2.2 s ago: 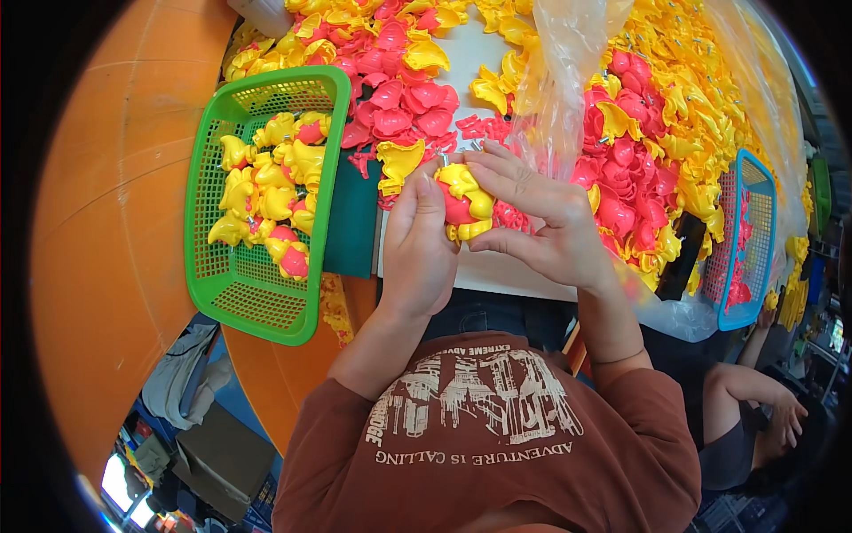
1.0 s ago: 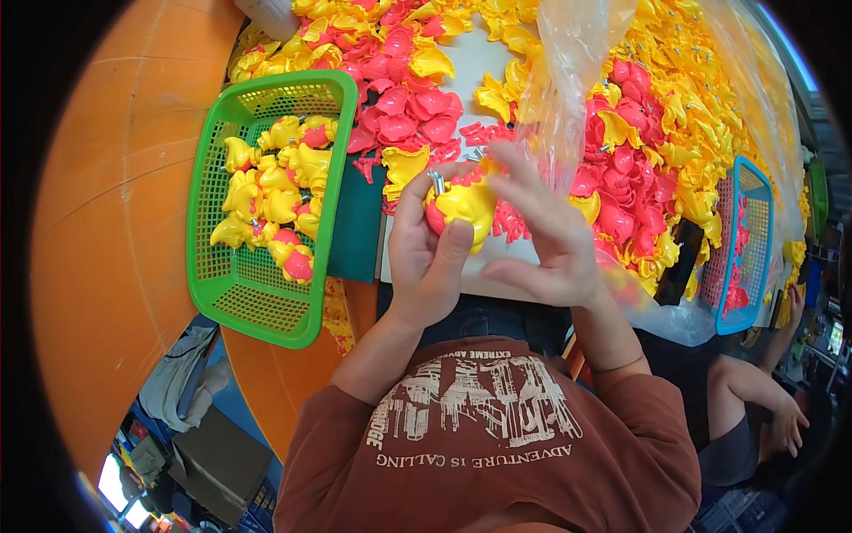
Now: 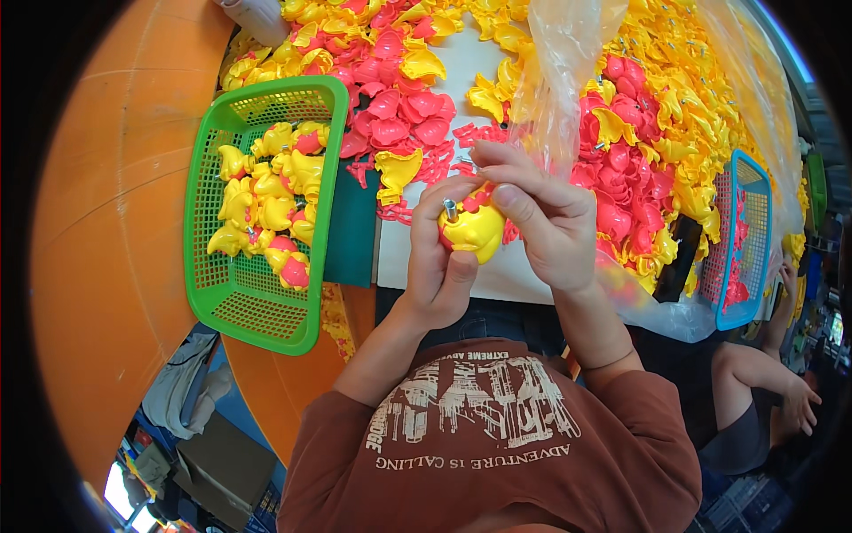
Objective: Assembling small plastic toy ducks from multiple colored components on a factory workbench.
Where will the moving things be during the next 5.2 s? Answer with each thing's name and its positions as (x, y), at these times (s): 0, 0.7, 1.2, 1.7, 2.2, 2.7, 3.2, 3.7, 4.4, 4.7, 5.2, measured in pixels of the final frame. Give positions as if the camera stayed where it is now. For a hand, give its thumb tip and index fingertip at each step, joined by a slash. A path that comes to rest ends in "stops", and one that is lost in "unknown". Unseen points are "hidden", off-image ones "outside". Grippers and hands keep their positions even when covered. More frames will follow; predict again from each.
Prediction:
yellow and pink toy duck: (471, 227) (469, 225) (475, 216) (471, 210) (461, 196) (473, 195) (477, 196) (486, 200) (471, 182) (485, 207) (480, 214)
left hand: (469, 260)/(464, 186) (461, 243)/(462, 190) (472, 234)/(467, 182) (454, 205)/(455, 169) (468, 206)/(442, 168) (486, 213)/(458, 171) (472, 223)/(452, 174) (500, 238)/(466, 178) (450, 180)/(456, 163) (482, 215)/(474, 181) (462, 219)/(460, 184)
right hand: (503, 194)/(483, 170) (498, 194)/(480, 163) (501, 177)/(478, 160) (482, 241)/(467, 163) (465, 238)/(458, 154) (502, 148)/(458, 156) (465, 198)/(453, 168) (505, 154)/(471, 161) (520, 145)/(469, 150) (533, 168)/(482, 176) (497, 202)/(487, 185)

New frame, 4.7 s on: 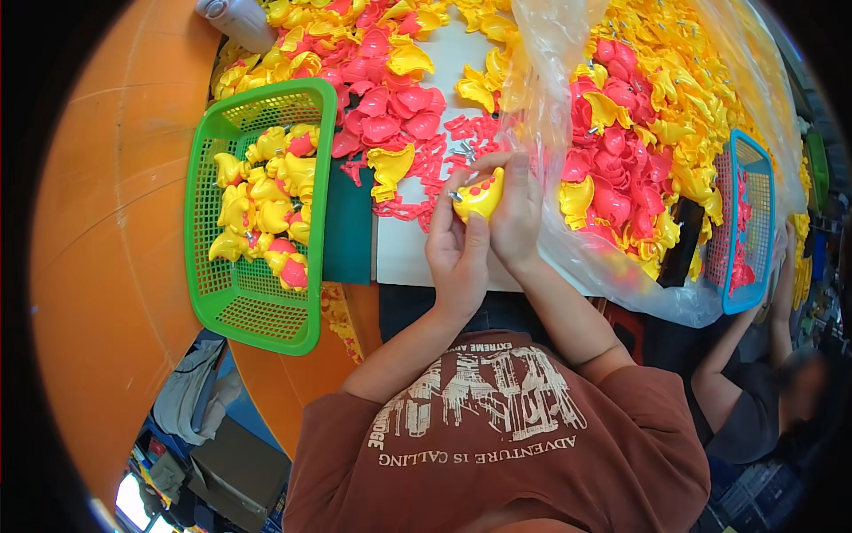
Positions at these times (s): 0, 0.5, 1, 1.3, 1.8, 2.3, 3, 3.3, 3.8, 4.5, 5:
yellow and pink toy duck: (478, 199) (473, 205) (285, 178) (298, 121) stops
yellow duck shell half with metal pin: (390, 169) (390, 169) (387, 172) (412, 188) (428, 191) (452, 197) (448, 198) (455, 212) (382, 212) (415, 184) (438, 175)
pink duck belly piece: hidden hidden hidden hidden hidden hidden hidden hidden hidden (447, 178) (433, 196)
left hand: (475, 207)/(465, 173) (453, 212)/(451, 177) (289, 179)/(248, 170) (393, 191)/(372, 161) (424, 193)/(410, 170) (439, 190)/(437, 172) (432, 190)/(431, 173) (438, 200)/(439, 183) (377, 206)/(370, 196) (408, 167)/(418, 158) (388, 175)/(434, 149)
right hand: (523, 156)/(473, 168) (488, 192)/(477, 176) (414, 176)/(408, 156) (434, 213)/(426, 202) (471, 165)/(471, 153) (467, 179)/(459, 166) (463, 183)/(464, 177) (446, 181)/(452, 175) (410, 153)/(417, 143) (462, 196)/(457, 197) (451, 214)/(442, 200)

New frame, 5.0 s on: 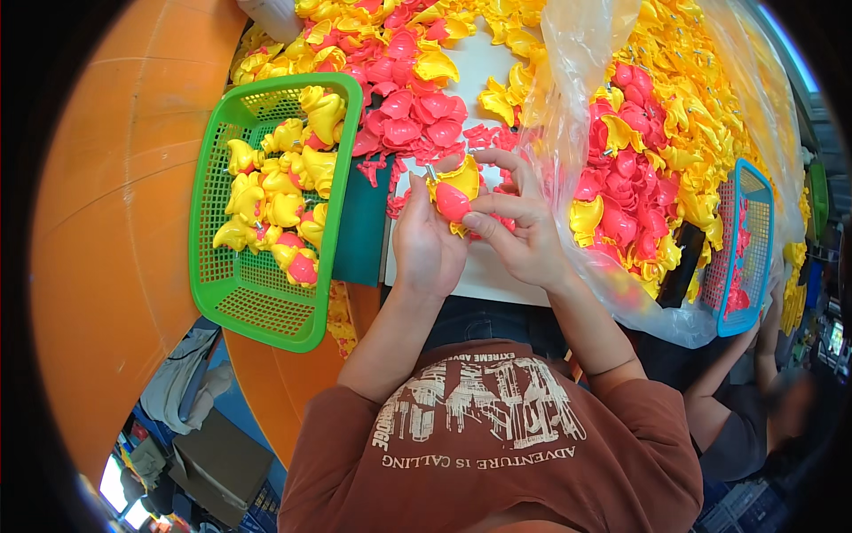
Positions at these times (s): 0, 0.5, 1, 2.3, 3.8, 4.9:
yellow duck shell half with metal pin: (459, 183) (464, 188) (451, 186) (460, 215) (458, 226) (458, 216)
pink duck belly piece: (451, 203) (451, 208) (438, 206) (446, 219) (443, 203) (451, 220)
yellow duck shell half: (498, 101) (498, 101) (498, 101) (498, 101) (470, 194) (460, 197)
left hand: (408, 177)/(455, 157) (415, 180)/(457, 163) (412, 189)/(443, 169) (418, 197)/(450, 178) (427, 180)/(463, 169) (423, 199)/(443, 169)
right hand: (469, 221)/(461, 207) (469, 227)/(470, 214) (464, 217)/(464, 202) (479, 201)/(470, 183) (483, 199)/(476, 160) (468, 246)/(468, 186)

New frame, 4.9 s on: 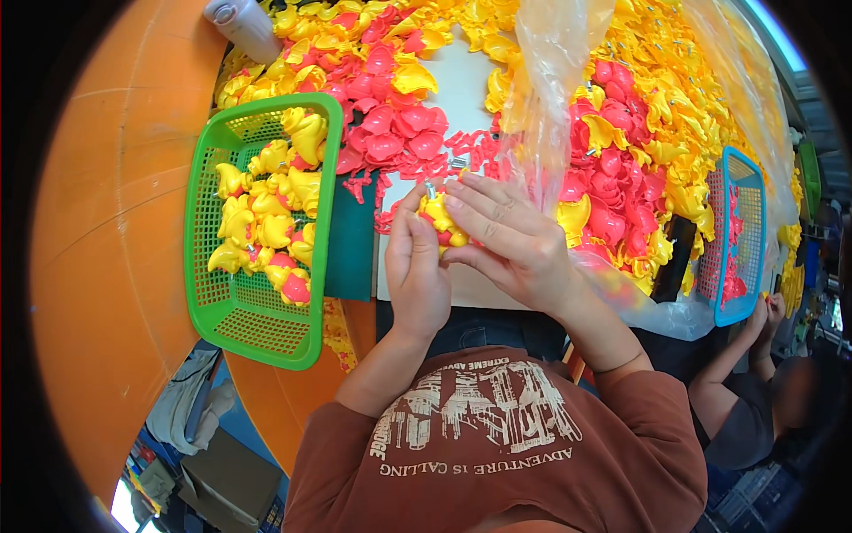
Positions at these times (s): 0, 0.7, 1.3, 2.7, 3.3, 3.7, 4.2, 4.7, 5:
yellow duck shell half with metal pin: (443, 229) (458, 224) (460, 227) (466, 240) (474, 238) (474, 240) (473, 239) (455, 211) (453, 202)
pink duck belly piece: (437, 233) (434, 233) (437, 236) (450, 222) (455, 213) (455, 214) (453, 214) (441, 219) (447, 220)
yellow duck shell half: (443, 211) (464, 212) (465, 222) (462, 204) (464, 197) stops
left hand: (407, 214)/(427, 182) (455, 231)/(448, 184) (463, 242)/(452, 191) (446, 221)/(444, 185) (455, 213)/(446, 179) (449, 207)/(451, 187) (445, 208)/(451, 188) (456, 211)/(441, 176) (463, 226)/(444, 173)
right hand: (455, 258)/(450, 199) (485, 217)/(463, 172) (488, 191)/(461, 181) (472, 235)/(451, 177) (480, 216)/(453, 172) (478, 217)/(454, 175) (472, 222)/(452, 178) (463, 219)/(462, 151) (473, 226)/(467, 153)

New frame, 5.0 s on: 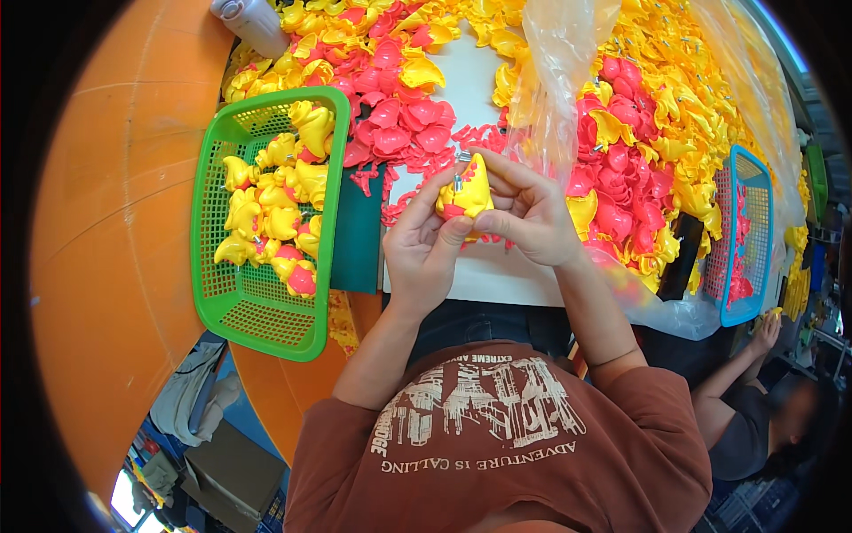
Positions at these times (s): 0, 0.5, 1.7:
yellow duck shell half with metal pin: (458, 196) (473, 204) (435, 207)
yellow duck shell half: (470, 191) (479, 196) (433, 193)
left hand: (468, 219)/(449, 167) (479, 225)/(457, 170) (404, 200)/(427, 177)
right hand: (478, 220)/(472, 147) (608, 186)/(610, 170) (672, 229)/(696, 244)

